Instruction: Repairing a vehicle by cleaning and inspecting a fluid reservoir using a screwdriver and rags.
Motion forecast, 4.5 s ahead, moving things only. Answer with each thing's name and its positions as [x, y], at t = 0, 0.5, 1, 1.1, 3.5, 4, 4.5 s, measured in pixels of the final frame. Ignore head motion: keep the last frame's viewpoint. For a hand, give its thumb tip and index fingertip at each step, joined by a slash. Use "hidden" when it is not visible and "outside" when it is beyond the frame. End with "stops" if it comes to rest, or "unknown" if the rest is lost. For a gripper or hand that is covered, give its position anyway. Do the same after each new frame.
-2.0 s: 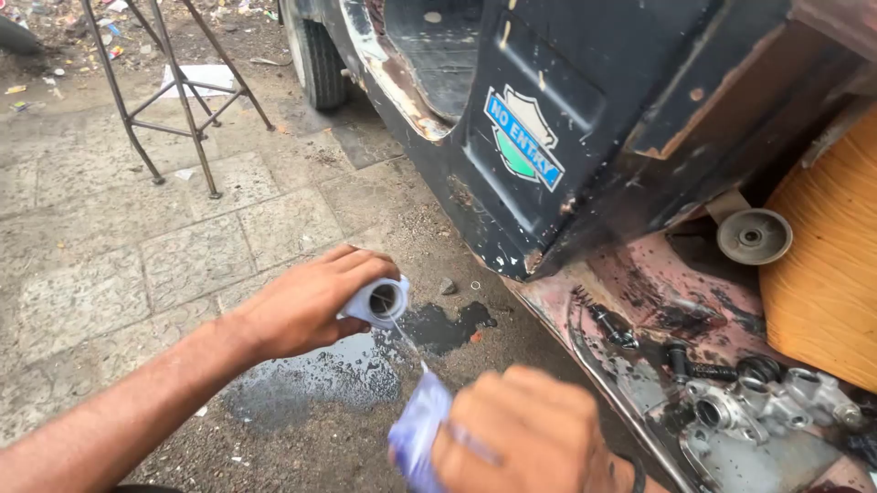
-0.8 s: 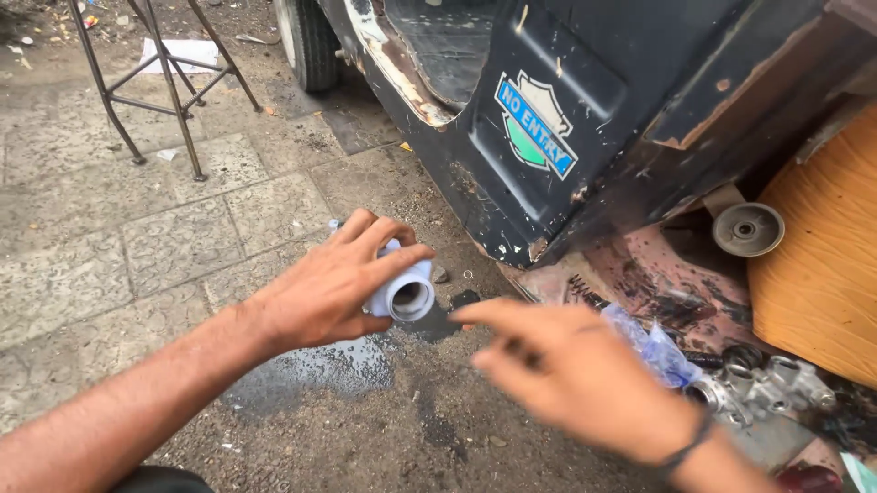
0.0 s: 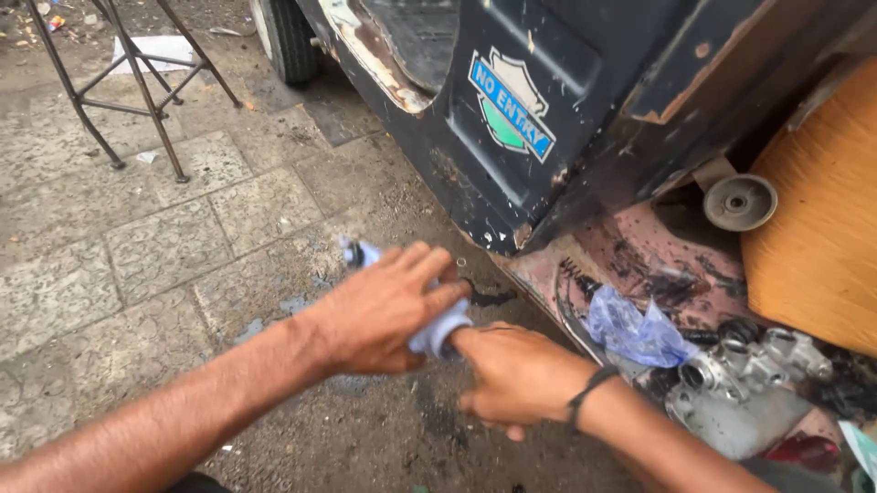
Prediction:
translucent white plastic fluid reservoir: [418, 312] [427, 300] [426, 304] [406, 301] [183, 277] [161, 245] [429, 323]
left hand: [417, 348]/[462, 286] [420, 343]/[468, 266] [408, 347]/[462, 269] [396, 348]/[445, 267] [219, 298]/[245, 286] [169, 285]/[192, 240] [439, 370]/[464, 338]
right hand: [464, 391]/[455, 342] [558, 398]/[498, 334] [544, 396]/[500, 330] [554, 393]/[516, 322] unknown

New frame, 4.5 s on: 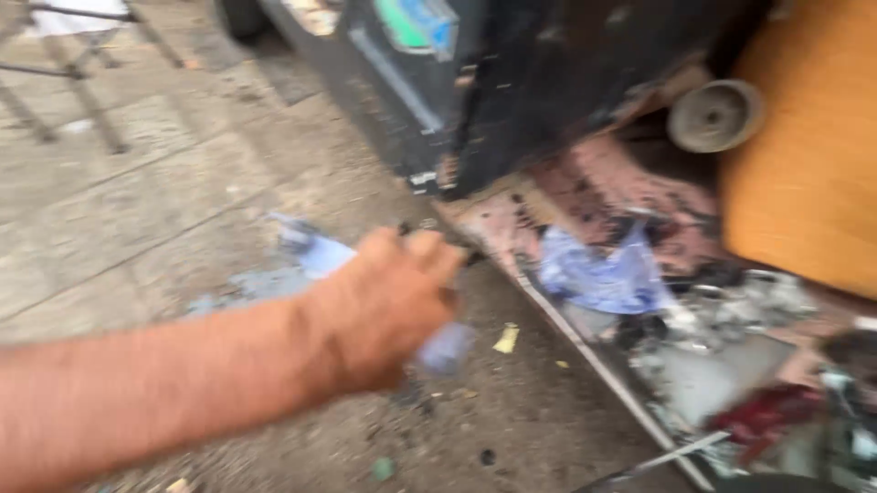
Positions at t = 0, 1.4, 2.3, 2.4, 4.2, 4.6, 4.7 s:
translucent white plastic fluid reservoir: [377, 294] [576, 226] hidden hidden [545, 226] stops
bundle of dark multicoloured cotton waste: hidden [830, 350] [544, 194] [564, 194] hidden hidden outside
small dark strip of rag: hidden hidden hidden hidden [153, 202] [172, 133] [359, 142]
left hand: [390, 345]/[418, 309] [534, 242]/[617, 188] [466, 228]/[481, 251] [426, 236]/[441, 273] [50, 133]/[58, 121] [209, 111]/[186, 90] [400, 167]/[380, 125]
right hand: [846, 349]/[829, 321] outside [621, 190]/[609, 155] [704, 153]/[684, 136] unknown

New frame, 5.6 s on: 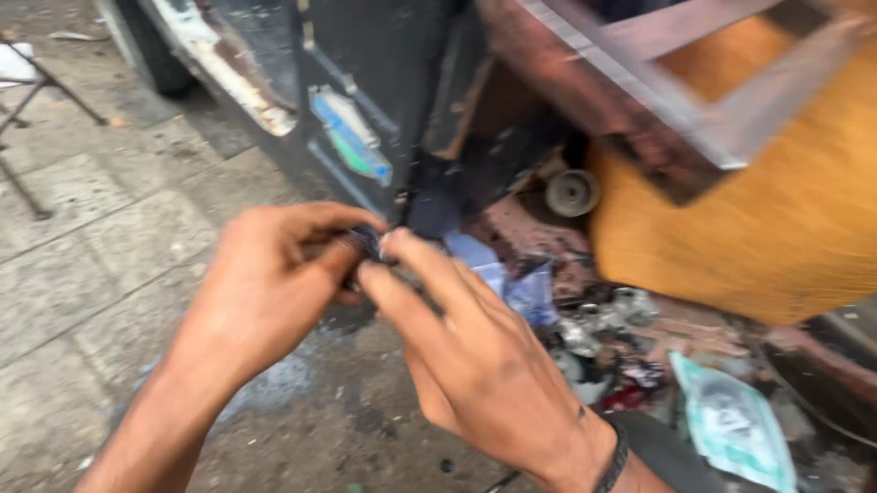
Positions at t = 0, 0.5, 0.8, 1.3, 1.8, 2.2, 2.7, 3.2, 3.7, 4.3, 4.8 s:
translucent white plastic fluid reservoir: [474, 263] [474, 263] [474, 263] [474, 263] [474, 263] [474, 263] [474, 263] [429, 287] [356, 306] [373, 324] [354, 310]
small dark strip of rag: [367, 246] [426, 347] [415, 323] hidden hidden hidden [458, 267] [505, 280] [445, 279] [422, 302] [433, 311]
left hand: [346, 237]/[373, 210] [386, 376]/[401, 341] [395, 330]/[395, 309] [445, 361]/[411, 361] [444, 375]/[422, 383] [412, 345]/[393, 346] [393, 267]/[386, 270] [419, 348]/[386, 250] [373, 366]/[377, 264] [378, 380]/[404, 247] [363, 370]/[381, 219]
right hand: [420, 322]/[382, 250] [394, 387]/[392, 372] [401, 396]/[397, 393] [411, 415]/[405, 407] [399, 434]/[375, 425] [408, 410]/[391, 399] [489, 296]/[500, 267] [476, 296]/[483, 294] [480, 277]/[460, 254] [434, 318]/[431, 269] [451, 312]/[457, 288]

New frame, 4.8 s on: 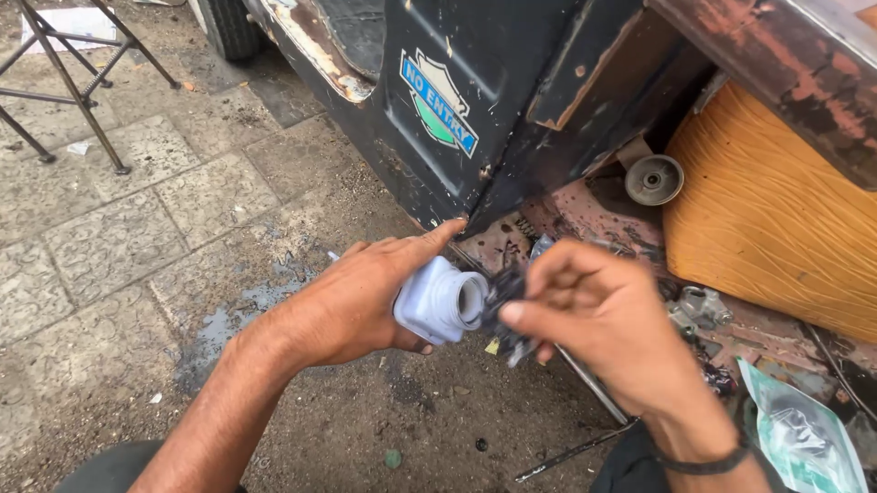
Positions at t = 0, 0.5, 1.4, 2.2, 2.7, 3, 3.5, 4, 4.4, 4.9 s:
translucent white plastic fluid reservoir: [432, 299] [432, 303] [433, 310] [399, 292] [351, 261] [304, 232] [326, 266] [369, 329] [365, 330] [360, 322]
bluish plastic pouch of fluid: [576, 292] [576, 292] [576, 292] [576, 292] [571, 282] [606, 232] [514, 358] [498, 313] [507, 314] [495, 333]
small dark strip of rag: [510, 308] [486, 311] hidden [444, 292] [377, 263] [324, 229] [348, 263] [397, 330] [392, 327] [379, 327]
left hand: [433, 358]/[462, 213] [428, 360]/[462, 229] [421, 359]/[470, 238] [401, 348]/[421, 262] [344, 311]/[371, 227] [318, 284]/[318, 190] [327, 311]/[340, 228] [344, 372]/[383, 305] [340, 375]/[378, 304] [331, 360]/[379, 291]
right hand: [529, 311]/[536, 288] [506, 348]/[474, 317] [493, 359]/[470, 321] [465, 305]/[464, 280] [600, 305]/[610, 288] [670, 236]/[666, 228] [527, 286]/[512, 267] [484, 290]/[506, 277] [477, 287]/[498, 289] [461, 308]/[481, 305]

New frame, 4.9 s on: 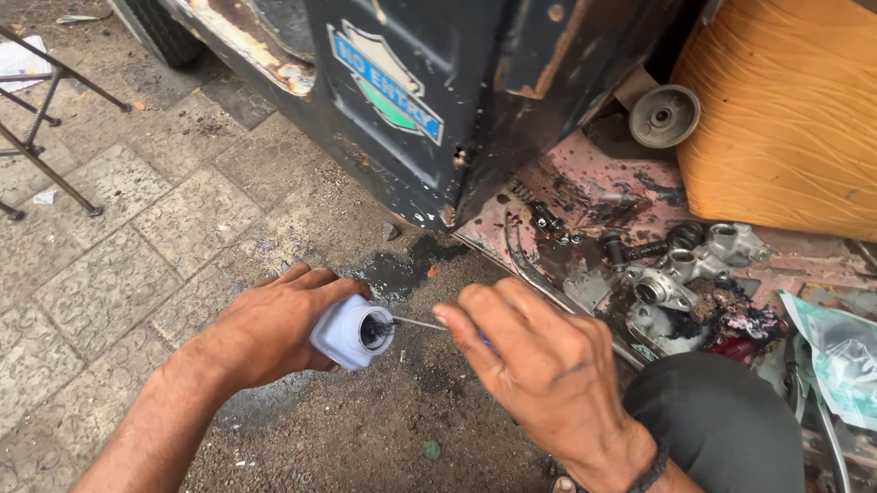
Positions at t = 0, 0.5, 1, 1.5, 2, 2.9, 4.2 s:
translucent white plastic fluid reservoir: [351, 331] [349, 327] [350, 325] [348, 324] [349, 321] [351, 322] [338, 298]
bluish plastic pouch of fluid: [486, 342] [488, 344] [490, 352] [495, 353] [493, 355] [507, 354] [645, 247]
small dark strip of rag: [374, 330] [372, 327] [372, 328] [367, 326] [368, 325] [369, 324] [351, 294]
left hand: [329, 378]/[366, 291] [337, 368]/[368, 287] [334, 367]/[370, 288] [332, 367]/[374, 285] [332, 364]/[375, 284] [330, 362]/[375, 282] [338, 344]/[360, 263]
right hand: [445, 313]/[468, 304] [447, 318]/[466, 308] [445, 324]/[464, 311] [449, 322]/[470, 313] [443, 326]/[462, 321] [454, 328]/[470, 322] [615, 236]/[627, 204]

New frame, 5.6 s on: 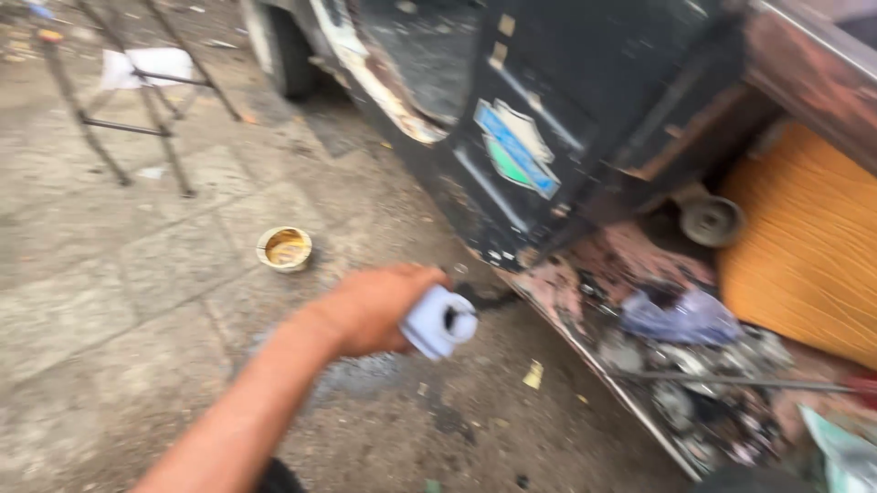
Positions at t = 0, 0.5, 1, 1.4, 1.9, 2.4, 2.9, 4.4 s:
translucent white plastic fluid reservoir: [436, 322] [435, 328] [445, 315] [450, 313] [449, 316] [456, 319] [435, 291] [447, 324]
small dark strip of rag: [455, 319] [454, 323] [458, 317] [464, 315] [459, 319] [464, 323] [444, 295] [461, 334]
long screwdriver with red handle: hidden hidden [707, 375] [536, 361] [518, 356] [519, 338] [516, 339] [520, 361]
left hand: [412, 355]/[443, 289] [413, 362]/[449, 299] [427, 340]/[464, 277] [435, 344]/[467, 273] [426, 340]/[469, 276] [440, 344]/[477, 272] [433, 329]/[462, 255] [431, 349]/[476, 276]

